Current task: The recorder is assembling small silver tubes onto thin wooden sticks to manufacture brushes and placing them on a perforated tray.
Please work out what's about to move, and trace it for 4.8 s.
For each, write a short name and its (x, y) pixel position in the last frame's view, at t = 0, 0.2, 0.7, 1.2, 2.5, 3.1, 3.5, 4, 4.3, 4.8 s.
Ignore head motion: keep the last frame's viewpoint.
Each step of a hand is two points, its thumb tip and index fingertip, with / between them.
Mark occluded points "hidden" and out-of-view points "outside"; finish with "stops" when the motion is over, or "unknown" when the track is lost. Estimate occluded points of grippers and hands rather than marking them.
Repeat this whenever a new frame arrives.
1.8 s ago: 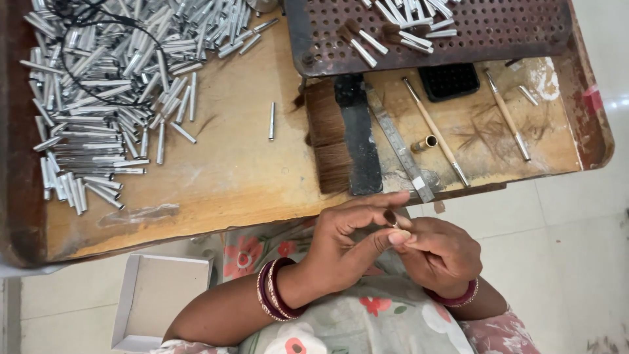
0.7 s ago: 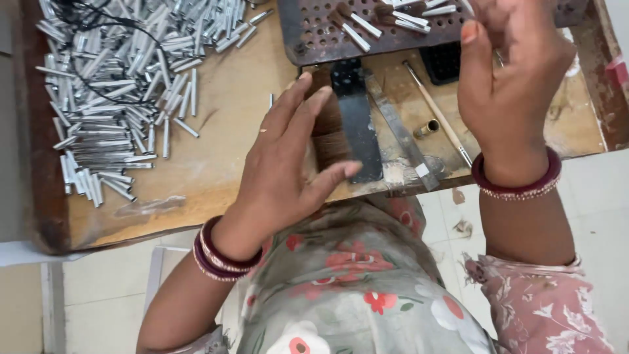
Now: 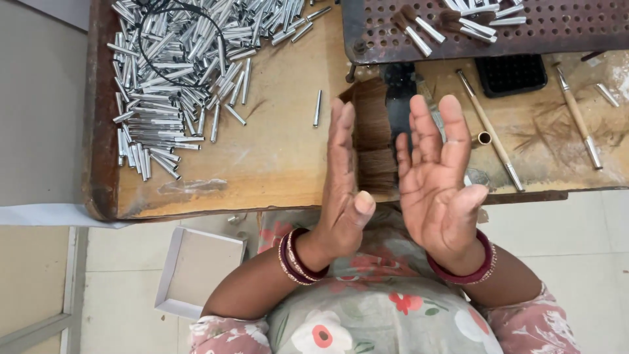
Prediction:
small brass cup: (481, 140) (481, 140) (481, 140) (481, 140) (481, 140) (481, 140) (494, 142) (505, 140) (497, 145) (491, 146)
tuft of brown bristles: hidden hidden (376, 169) (391, 161) (501, 143) (499, 140) (492, 141) (502, 139) (495, 144) (497, 139)
left hand: (365, 199)/(343, 113) (357, 212)/(344, 118) (358, 182)/(355, 147) (368, 179)/(367, 167) (490, 155)/(522, 91) (472, 148)/(509, 79) (396, 206)/(391, 126) (352, 160)/(343, 165) (343, 163)/(339, 162) (356, 163)/(345, 153)
right hand: (488, 193)/(449, 101) (486, 205)/(454, 120) (383, 168)/(389, 165) (406, 161)/(410, 159) (511, 139)/(512, 141) (462, 190)/(519, 120) (469, 154)/(494, 136) (475, 145)/(496, 133) (469, 151)/(493, 141) (490, 140)/(505, 135)

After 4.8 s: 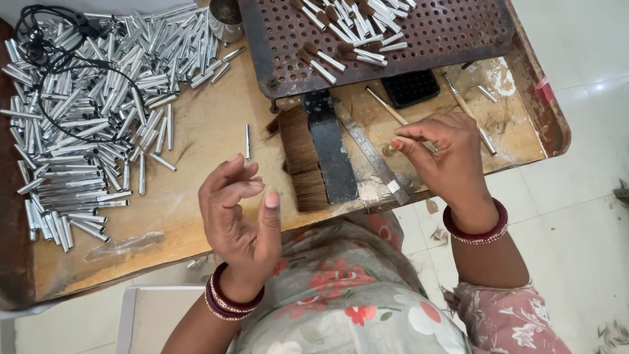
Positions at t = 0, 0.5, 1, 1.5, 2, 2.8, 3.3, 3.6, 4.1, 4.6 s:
tuft of brown bristles: (397, 142) (406, 177) (398, 205) (409, 189) (416, 185) (395, 208) (389, 217) (385, 224) (392, 230) (373, 224)
small silver tube: hidden hidden hidden hidden hidden (373, 234) (368, 221) (367, 225) (362, 229) (355, 227)
left hand: (270, 193)/(255, 186) (366, 190)/(359, 168) (379, 202)/(380, 211) (258, 147)/(257, 138) (152, 138)/(147, 130) (376, 243)/(381, 239) (353, 223)/(355, 214) (352, 225)/(355, 217) (344, 227)/(350, 221) (348, 231)/(348, 219)
right hand: (391, 144)/(402, 136) (433, 177)/(424, 170) (387, 220)/(389, 190) (409, 189)/(415, 179) (419, 191)/(426, 175) (402, 208)/(402, 198) (401, 217)/(394, 209) (392, 226)/(389, 213) (367, 275)/(377, 203) (395, 301)/(383, 204)

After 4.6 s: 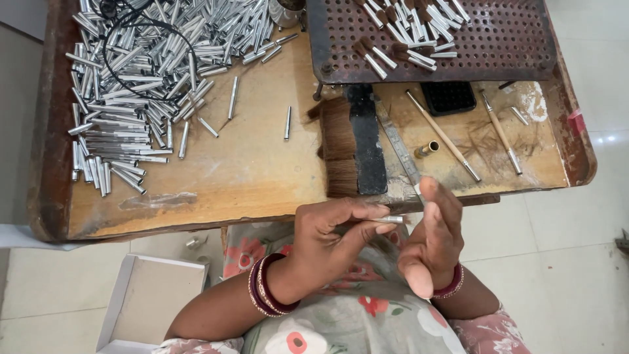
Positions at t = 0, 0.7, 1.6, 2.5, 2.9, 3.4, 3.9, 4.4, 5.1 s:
thin wooden stick with metal ends: (443, 136) (443, 136) (389, 198) (434, 151) stops
tuft of brown bristles: (405, 219) hidden hidden (371, 201) (375, 203) (379, 205) (405, 222) (422, 209) hidden
small silver tube: (387, 219) (398, 186) (328, 168) (385, 210) (390, 226) (385, 220) (413, 236) (430, 221) hidden
left hand: (379, 222)/(382, 211) (334, 171)/(339, 145) (327, 175)/(329, 162) (388, 217)/(379, 205) (373, 213)/(376, 211) (389, 228)/(385, 228) (405, 246)/(398, 220) (400, 263)/(397, 233) (293, 196)/(285, 155)
right hand: (420, 292)/(423, 200) (415, 191)/(423, 182) (412, 204)/(425, 198) (399, 231)/(404, 200) (395, 238)/(397, 220) (383, 234)/(391, 222) (413, 240)/(424, 232) (437, 229)/(435, 220) (456, 98)/(457, 77)

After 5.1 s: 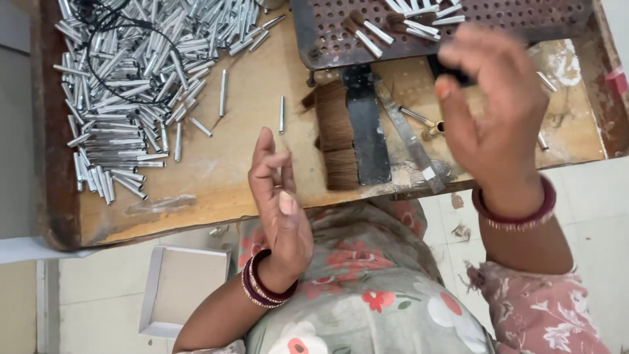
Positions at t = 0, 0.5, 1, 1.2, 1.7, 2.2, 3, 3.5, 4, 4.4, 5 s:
small brass cup: (434, 130) (434, 130) (434, 130) (434, 130) (434, 130) (434, 130) (442, 134) (446, 137) (451, 140) (448, 139) (439, 141)
tuft of brown bristles: hidden hidden (331, 188) (341, 185) (371, 213) (458, 147) (449, 134) (449, 135) (453, 139) (451, 137) (466, 149)
left hand: (288, 194)/(280, 153) (285, 183)/(258, 149) (337, 196)/(331, 184) (334, 193)/(329, 183) (374, 206)/(370, 213) (383, 161)/(364, 134) (445, 170)/(460, 80) (326, 167)/(316, 173) (312, 157)/(298, 146) (312, 157)/(296, 147) (379, 168)/(368, 146)
right hand: (451, 82)/(451, 58) (351, 189)/(351, 180) (347, 182)/(356, 180) (356, 176)/(363, 174) (382, 209)/(396, 202) (473, 147)/(473, 147) (428, 181)/(462, 121) (430, 144)/(453, 134) (433, 140)/(453, 133) (431, 145)/(453, 135) (478, 148)/(471, 146)

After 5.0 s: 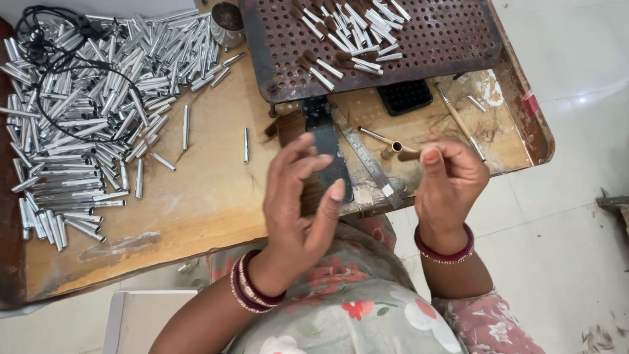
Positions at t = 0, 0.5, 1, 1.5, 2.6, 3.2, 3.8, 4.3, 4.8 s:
thin wooden stick with metal ends: (383, 139) (383, 139) (383, 139) (383, 139) (383, 139) (383, 139) (383, 139) (383, 139) (408, 147)
tuft of brown bristles: (410, 155) (390, 206) (370, 209) (390, 194) (376, 226) (372, 227) (359, 232) hidden hidden
small silver tube: hidden hidden hidden hidden (364, 223) (352, 224) (351, 227) (382, 197) (287, 198)
small silver tube: (186, 127) (186, 127) (186, 127) hidden hidden hidden hidden (203, 153) (161, 118)
left hand: (334, 182)/(321, 162) (379, 197)/(379, 204) (361, 203)/(361, 208) (167, 129)/(160, 113) (327, 229)/(345, 215) (332, 223)/(333, 216) (340, 233)/(337, 219) (262, 173)/(254, 149) (291, 203)/(287, 195)
right hand: (423, 153)/(418, 151) (406, 207)/(401, 192) (378, 197)/(385, 197) (398, 190)/(404, 180) (380, 222)/(385, 216) (380, 246)/(388, 206) (373, 274)/(377, 206) (388, 206)/(395, 195) (407, 141)/(416, 130)

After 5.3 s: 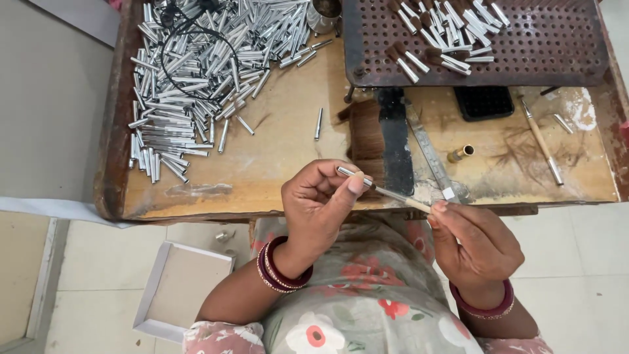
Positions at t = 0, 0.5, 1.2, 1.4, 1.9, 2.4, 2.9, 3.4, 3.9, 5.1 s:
thin wooden stick with metal ends: (418, 205) (498, 161) (475, 169) stops
tuft of brown bristles: hidden (354, 182) (396, 214) (408, 224) (409, 217) (410, 210) (462, 216) (452, 216) hidden hidden
small silver tube: (355, 177) (373, 188) (422, 235) (423, 234) (416, 235) (415, 223) (468, 230) (461, 229) hidden hidden
left hand: (355, 181)/(353, 174) (369, 192)/(369, 183) (403, 218)/(406, 216) (397, 216)/(405, 214) (394, 215)/(398, 217) (414, 228)/(411, 223) (438, 268)/(438, 244) (430, 269)/(426, 244) (371, 203)/(354, 156) (360, 200)/(357, 190)
right hand: (432, 211)/(442, 207) (497, 173)/(500, 167) (423, 243)/(435, 233) (425, 245)/(435, 233) (418, 247)/(433, 236) (414, 251)/(425, 247) (477, 236)/(477, 228) (471, 237)/(470, 227) (462, 133)/(470, 117) (372, 189)/(380, 189)

